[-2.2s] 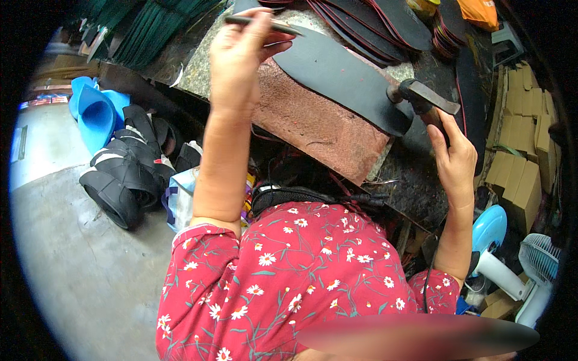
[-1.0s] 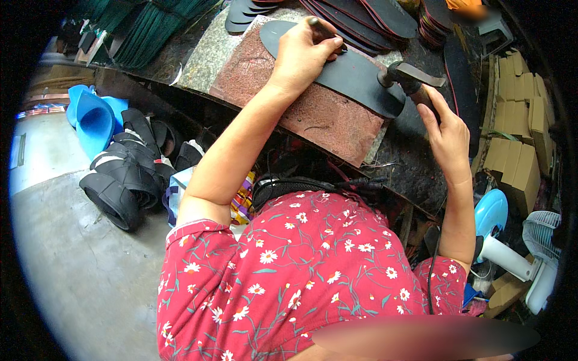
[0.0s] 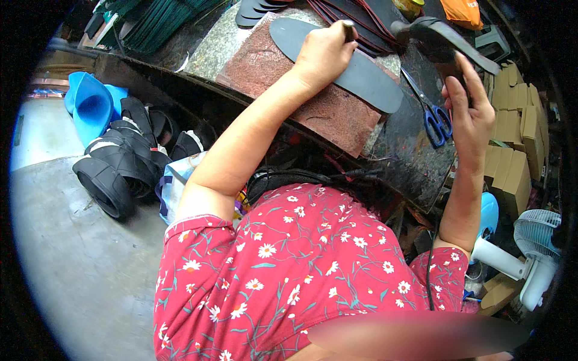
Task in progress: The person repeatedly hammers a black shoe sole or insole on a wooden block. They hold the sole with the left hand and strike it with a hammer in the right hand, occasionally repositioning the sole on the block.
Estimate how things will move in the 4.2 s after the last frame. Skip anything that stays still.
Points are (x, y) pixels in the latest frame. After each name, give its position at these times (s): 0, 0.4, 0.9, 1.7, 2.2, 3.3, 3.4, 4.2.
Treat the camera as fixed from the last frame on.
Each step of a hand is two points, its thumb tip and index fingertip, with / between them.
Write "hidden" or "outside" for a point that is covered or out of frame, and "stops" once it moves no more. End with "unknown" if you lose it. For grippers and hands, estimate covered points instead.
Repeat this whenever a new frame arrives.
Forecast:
claw hammer: (440, 43) (408, 67) (413, 60) (410, 71) (435, 69) (500, 85) (483, 77) (412, 75)
metal hole punch: (349, 32) (349, 34) (343, 35) (348, 35) (350, 36) (381, 51) (385, 56) (325, 27)
left hand: (355, 42)/(350, 34) (354, 42)/(348, 35) (355, 43)/(349, 36) (359, 44)/(354, 37) (362, 43)/(359, 38) (385, 62)/(379, 54) (387, 65)/(381, 56) (342, 33)/(336, 31)
right hand: (447, 79)/(454, 53) (419, 86)/(422, 67) (426, 84)/(430, 64) (421, 94)/(426, 76) (440, 99)/(447, 81) (476, 112)/(490, 88) (462, 108)/(474, 85) (424, 96)/(427, 79)

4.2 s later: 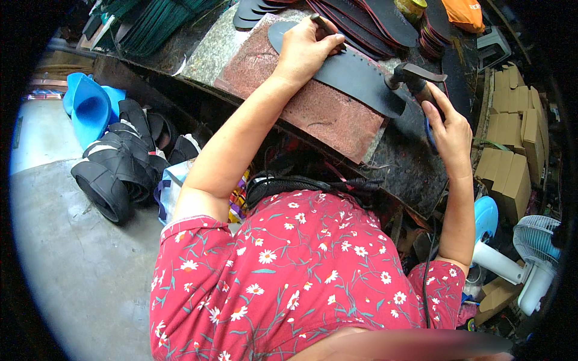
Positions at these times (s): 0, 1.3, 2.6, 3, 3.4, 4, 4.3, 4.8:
claw hammer: (414, 79) (423, 61) (440, 70) (451, 77) (488, 84) (488, 80) (446, 81) (433, 75)
metal hole punch: (325, 30) (332, 29) (348, 36) (386, 57) (391, 62) (372, 46) (388, 51) (335, 33)
left hand: (342, 36)/(336, 34) (353, 36)/(347, 33) (366, 45)/(360, 43) (385, 65)/(380, 53) (385, 69)/(384, 60) (384, 60)/(376, 52) (386, 62)/(381, 55) (349, 41)/(342, 38)
right hand: (425, 102)/(429, 84) (432, 90)/(439, 71) (448, 101)/(456, 84) (455, 113)/(463, 92) (470, 114)/(485, 90) (480, 123)/(492, 101) (448, 113)/(454, 97) (444, 107)/(450, 90)

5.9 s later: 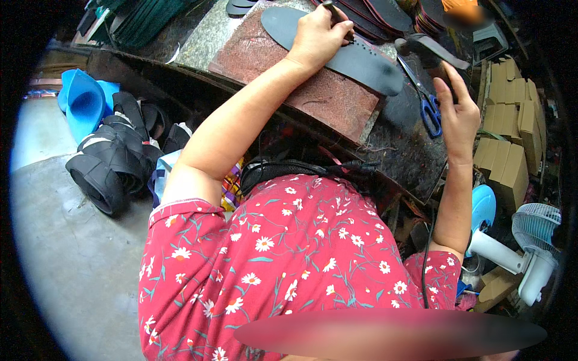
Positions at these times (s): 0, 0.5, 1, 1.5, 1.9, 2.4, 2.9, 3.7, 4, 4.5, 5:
claw hammer: (427, 51) (432, 56) (450, 53) (418, 61) (437, 38) (497, 53) (455, 50) (427, 45) (454, 40) (467, 45) (416, 61)
metal hole punch: (338, 18) (377, 39) (384, 41) (331, 19) (362, 28) (347, 21) (348, 23) (334, 20) (362, 28) (345, 23) (333, 19)
left hand: (355, 25)/(350, 26) (369, 41)/(366, 32) (378, 49)/(374, 38) (346, 25)/(341, 24) (359, 38)/(353, 32) (361, 32)/(351, 24) (362, 35)/(354, 29) (349, 28)/(339, 24) (362, 38)/(353, 28) (360, 33)/(349, 29) (347, 23)/(340, 22)
right hand: (437, 83)/(442, 66) (438, 87)/(445, 70) (446, 91)/(453, 72) (428, 87)/(434, 72) (441, 74)/(445, 51) (492, 94)/(507, 72) (463, 88)/(471, 68) (437, 80)/(443, 62) (450, 78)/(458, 55) (463, 86)/(472, 61) (427, 88)/(432, 70)

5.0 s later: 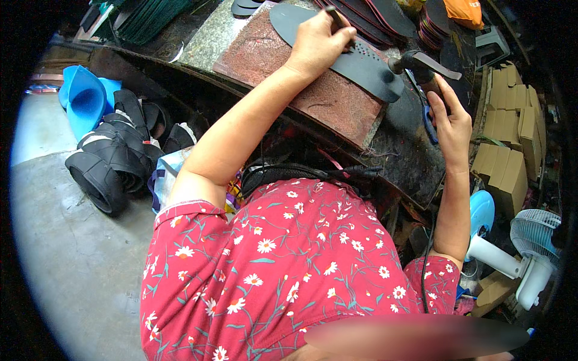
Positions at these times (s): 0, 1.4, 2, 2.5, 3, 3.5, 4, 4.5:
claw hammer: (421, 68) (407, 127) stops
metal hole punch: (339, 23) (326, 25) (336, 23) (324, 13) (299, 3) (302, 23) (301, 23) (310, 19)
black insole: (346, 60) (353, 27) (377, 1) stops
black insole: (454, 91) (454, 91) (454, 91) (456, 96) (479, 48) (342, 47) stops
left hand: (352, 27)/(346, 27) (352, 24)/(345, 18) (355, 30)/(349, 26) (346, 19)/(338, 15) outside (315, 18)/(311, 19) (316, 26)/(313, 25) (327, 23)/(321, 19)
right hand: (430, 95)/(435, 77) (393, 70)/(381, 39) (451, 90)/(459, 81) (454, 110)/(465, 104) (483, 94)/(492, 70) (380, 96)/(382, 69) (382, 94)/(382, 68) (424, 157)/(435, 140)

